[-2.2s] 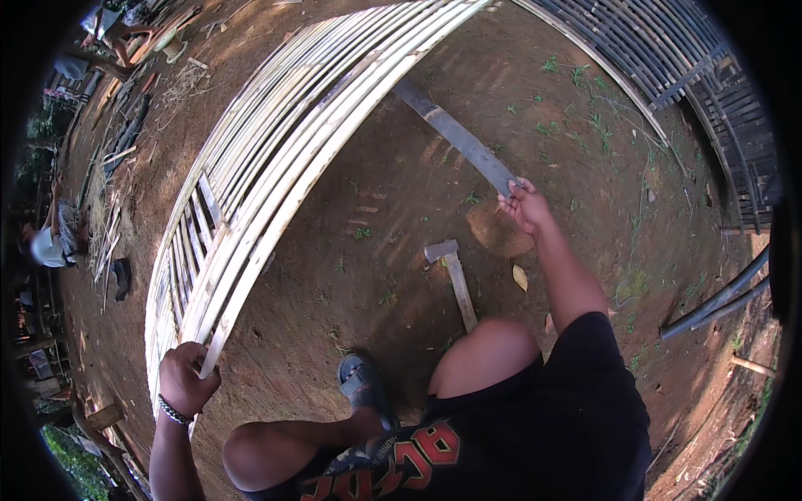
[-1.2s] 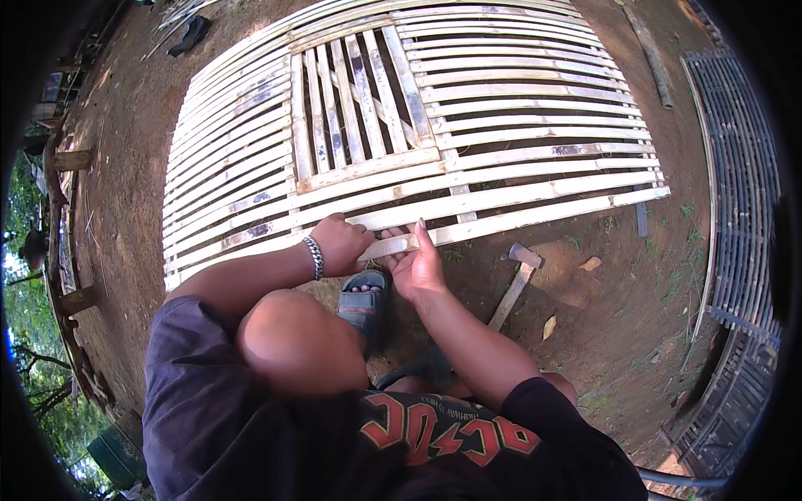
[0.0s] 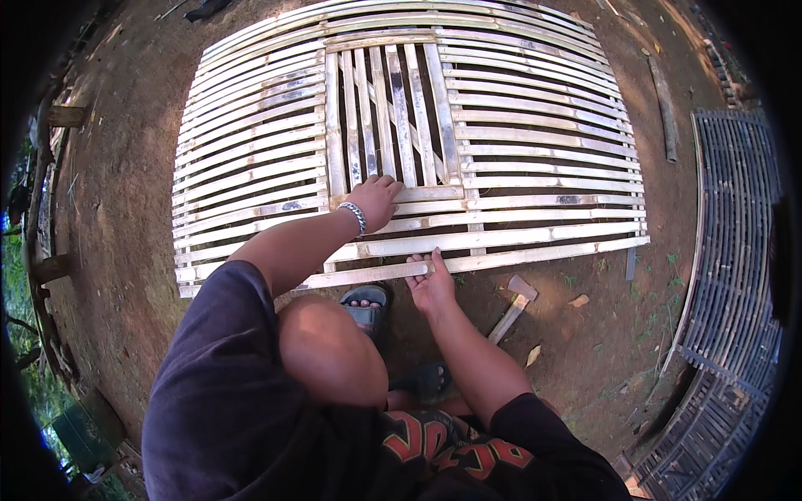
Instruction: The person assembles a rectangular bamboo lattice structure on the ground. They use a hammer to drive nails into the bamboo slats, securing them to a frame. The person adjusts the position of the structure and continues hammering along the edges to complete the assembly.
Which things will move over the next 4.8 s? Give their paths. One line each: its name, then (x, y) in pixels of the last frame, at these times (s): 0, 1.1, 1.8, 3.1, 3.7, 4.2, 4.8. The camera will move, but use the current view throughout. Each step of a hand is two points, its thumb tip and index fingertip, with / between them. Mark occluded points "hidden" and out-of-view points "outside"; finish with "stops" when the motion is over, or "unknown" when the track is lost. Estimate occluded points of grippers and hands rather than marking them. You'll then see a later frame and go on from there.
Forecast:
pale bamboo slat panel: (420, 132) (414, 121) (433, 121) (438, 116) (438, 116) (470, 115) (469, 123)
wooden-handled hammer: (513, 311) (513, 311) (500, 316) (656, 341) (661, 272) (665, 282) (665, 282)
left hand: (391, 209)/(395, 188) (371, 212)/(374, 186) (381, 206)/(382, 181) (501, 395)/(485, 387) (602, 257)/(600, 242) (598, 248)/(608, 227) (600, 217)/(590, 200)
right hand: (436, 248)/(421, 253) (427, 283)/(437, 279) (489, 341)/(503, 342) (650, 358)/(648, 354) (648, 284)/(658, 281) (613, 276)/(623, 261) (613, 277)/(624, 264)

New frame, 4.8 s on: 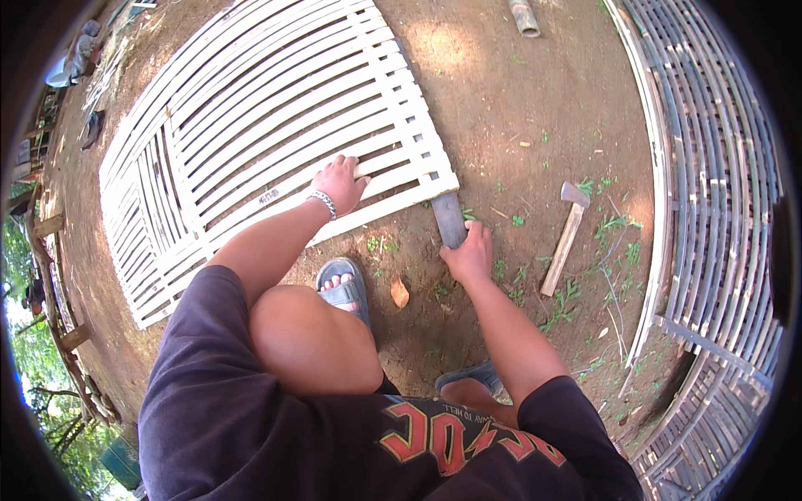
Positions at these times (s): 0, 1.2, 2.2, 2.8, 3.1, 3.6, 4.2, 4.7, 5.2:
pale bamboo slat panel: (232, 150) (231, 155) (256, 142) stops
wooden-handled hammer: (565, 235) (565, 235) (565, 235) (570, 228) (574, 225) (478, 218) (483, 208) (476, 206) (474, 209)
left hand: (368, 180)/(353, 163) (367, 181)/(354, 164) (396, 228)/(422, 192) (386, 216)/(415, 193) (379, 217)/(410, 196) (377, 220)/(413, 195) stops
right hand: (445, 249)/(469, 224) (440, 208)/(463, 185) (440, 222)/(464, 197) (547, 258)/(573, 251) (553, 254)/(572, 249) (477, 253)/(486, 237) (479, 245)/(489, 235) stops

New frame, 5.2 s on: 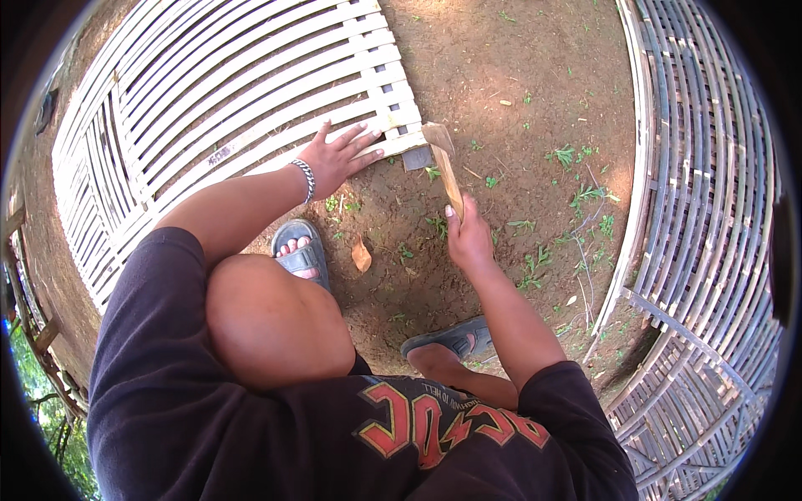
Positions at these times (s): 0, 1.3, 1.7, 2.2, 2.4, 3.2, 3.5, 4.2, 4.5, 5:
wooden-handled hammer: (446, 169) (479, 182) (464, 157) (462, 147) (476, 167) (469, 117) (468, 122) (485, 136) (488, 131) (462, 121)
left hand: (341, 179)/(381, 150) (371, 156)/(352, 117) (385, 136)/(350, 112) unknown
right hand: (450, 211)/(462, 193) (496, 193)/(494, 175) (490, 169)/(487, 151) (494, 146)/(486, 134) (491, 143)/(482, 135) (481, 139)/(482, 128) (486, 145)/(488, 135) (483, 155)/(486, 144) (503, 160)/(509, 148) (484, 153)/(486, 129)

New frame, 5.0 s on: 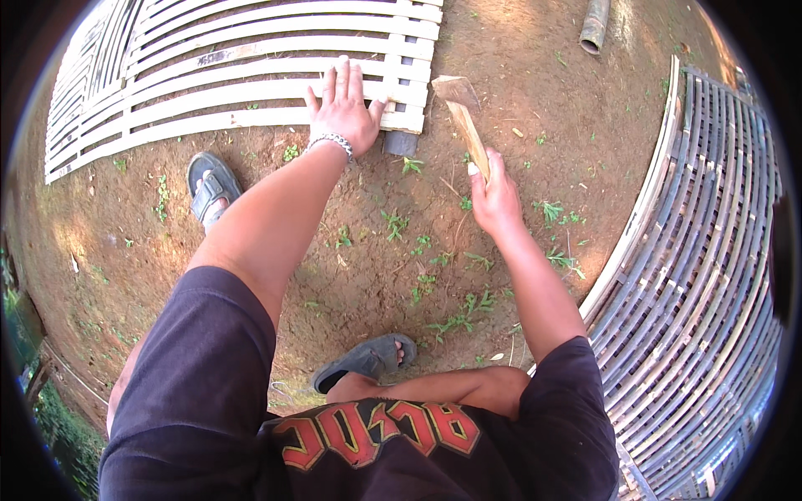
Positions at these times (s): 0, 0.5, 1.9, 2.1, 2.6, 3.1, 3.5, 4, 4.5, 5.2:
wooden-handled hammer: (467, 128) (469, 117) (498, 140) (468, 122) (530, 83) (464, 87) (498, 82) (476, 99) (483, 82) (477, 61)
right hand: (474, 171)/(487, 149) (473, 160)/(484, 142) (461, 174)/(476, 161) (461, 172)/(475, 160) (496, 130)/(503, 126) (461, 137)/(475, 125) (478, 128)/(486, 127) (472, 140)/(484, 132) (463, 139)/(477, 132) (480, 101)/(485, 96)

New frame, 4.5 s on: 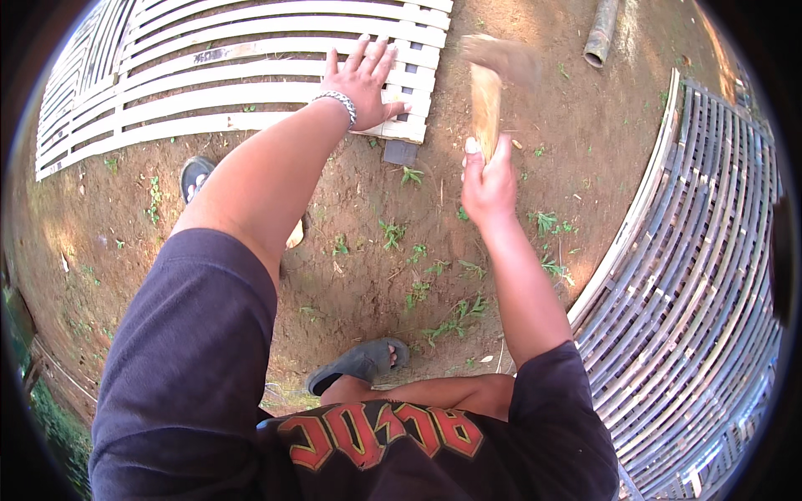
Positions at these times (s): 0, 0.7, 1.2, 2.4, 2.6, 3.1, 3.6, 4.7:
wooden-handled hammer: (486, 98) (482, 76) (515, 61) (522, 53) (472, 57) (489, 44) (454, 76) (493, 41)
left hand: (404, 105)/(389, 49) (408, 106)/(393, 51) (405, 111)/(390, 53) (401, 114)/(408, 34) unknown
right hand: (463, 155)/(477, 147) (483, 117)/(487, 112) (475, 117)/(487, 107) (490, 92)/(500, 85) (476, 94)/(487, 89) (477, 89)/(484, 90) (464, 104)/(472, 101) (480, 66)/(484, 66)

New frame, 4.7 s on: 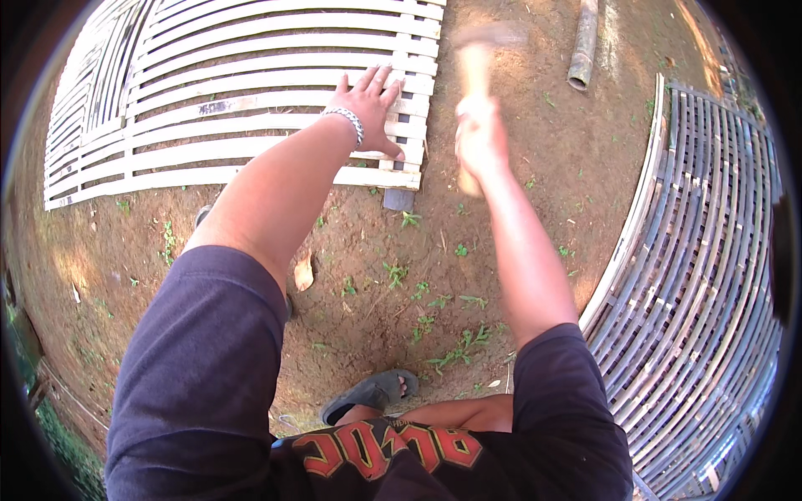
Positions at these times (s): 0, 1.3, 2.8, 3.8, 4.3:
wooden-handled hammer: (475, 78) (457, 199) (449, 82) (441, 88) (460, 65)
right hand: (465, 104)/(468, 103) (438, 232)/(443, 223) (454, 123)/(466, 123) (434, 133)/(450, 136) (446, 107)/(460, 110)

